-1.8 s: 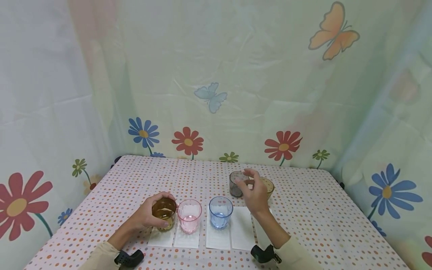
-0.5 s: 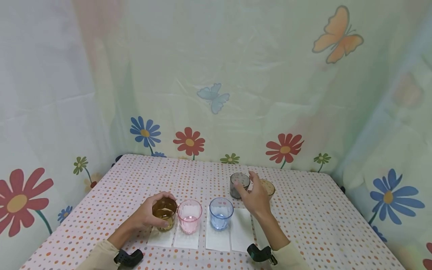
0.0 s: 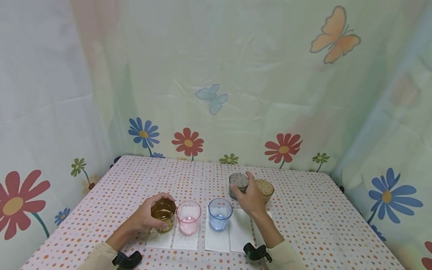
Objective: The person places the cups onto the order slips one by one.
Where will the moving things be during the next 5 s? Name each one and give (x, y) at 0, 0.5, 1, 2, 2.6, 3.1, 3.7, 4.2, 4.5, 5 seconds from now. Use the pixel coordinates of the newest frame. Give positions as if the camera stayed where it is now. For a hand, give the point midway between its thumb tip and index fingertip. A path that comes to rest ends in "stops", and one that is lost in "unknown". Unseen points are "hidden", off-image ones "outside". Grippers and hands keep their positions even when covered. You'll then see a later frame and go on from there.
gray glass cup: (238, 185) (238, 185) (237, 185) (236, 185) (236, 185) (235, 185) (239, 189) (240, 194) (243, 196) (247, 200)
right hand: (249, 177) (249, 177) (248, 178) (246, 177) (246, 178) (246, 179) (248, 182) (250, 186) (252, 189) (256, 192)

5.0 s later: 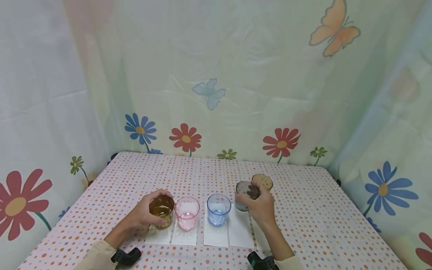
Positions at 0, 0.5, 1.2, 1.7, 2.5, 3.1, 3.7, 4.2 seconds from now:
gray glass cup: (246, 195) (244, 200) (242, 206) (242, 209) (243, 212) stops
right hand: (254, 187) (251, 192) (247, 200) (248, 205) (248, 208) (253, 198) (267, 182) (268, 179)

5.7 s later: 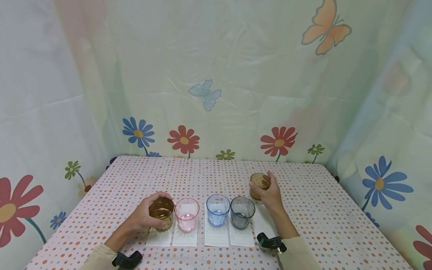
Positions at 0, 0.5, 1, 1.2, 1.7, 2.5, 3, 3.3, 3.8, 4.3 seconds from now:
amber glass cup: (259, 186) (260, 186) (261, 184) (262, 184) (264, 185) (266, 196) (266, 203) (266, 207) (266, 211) (267, 213)
right hand: (270, 177) (268, 179) (269, 177) (270, 177) (271, 178) (272, 189) (271, 199) (271, 203) (273, 209) (274, 211)

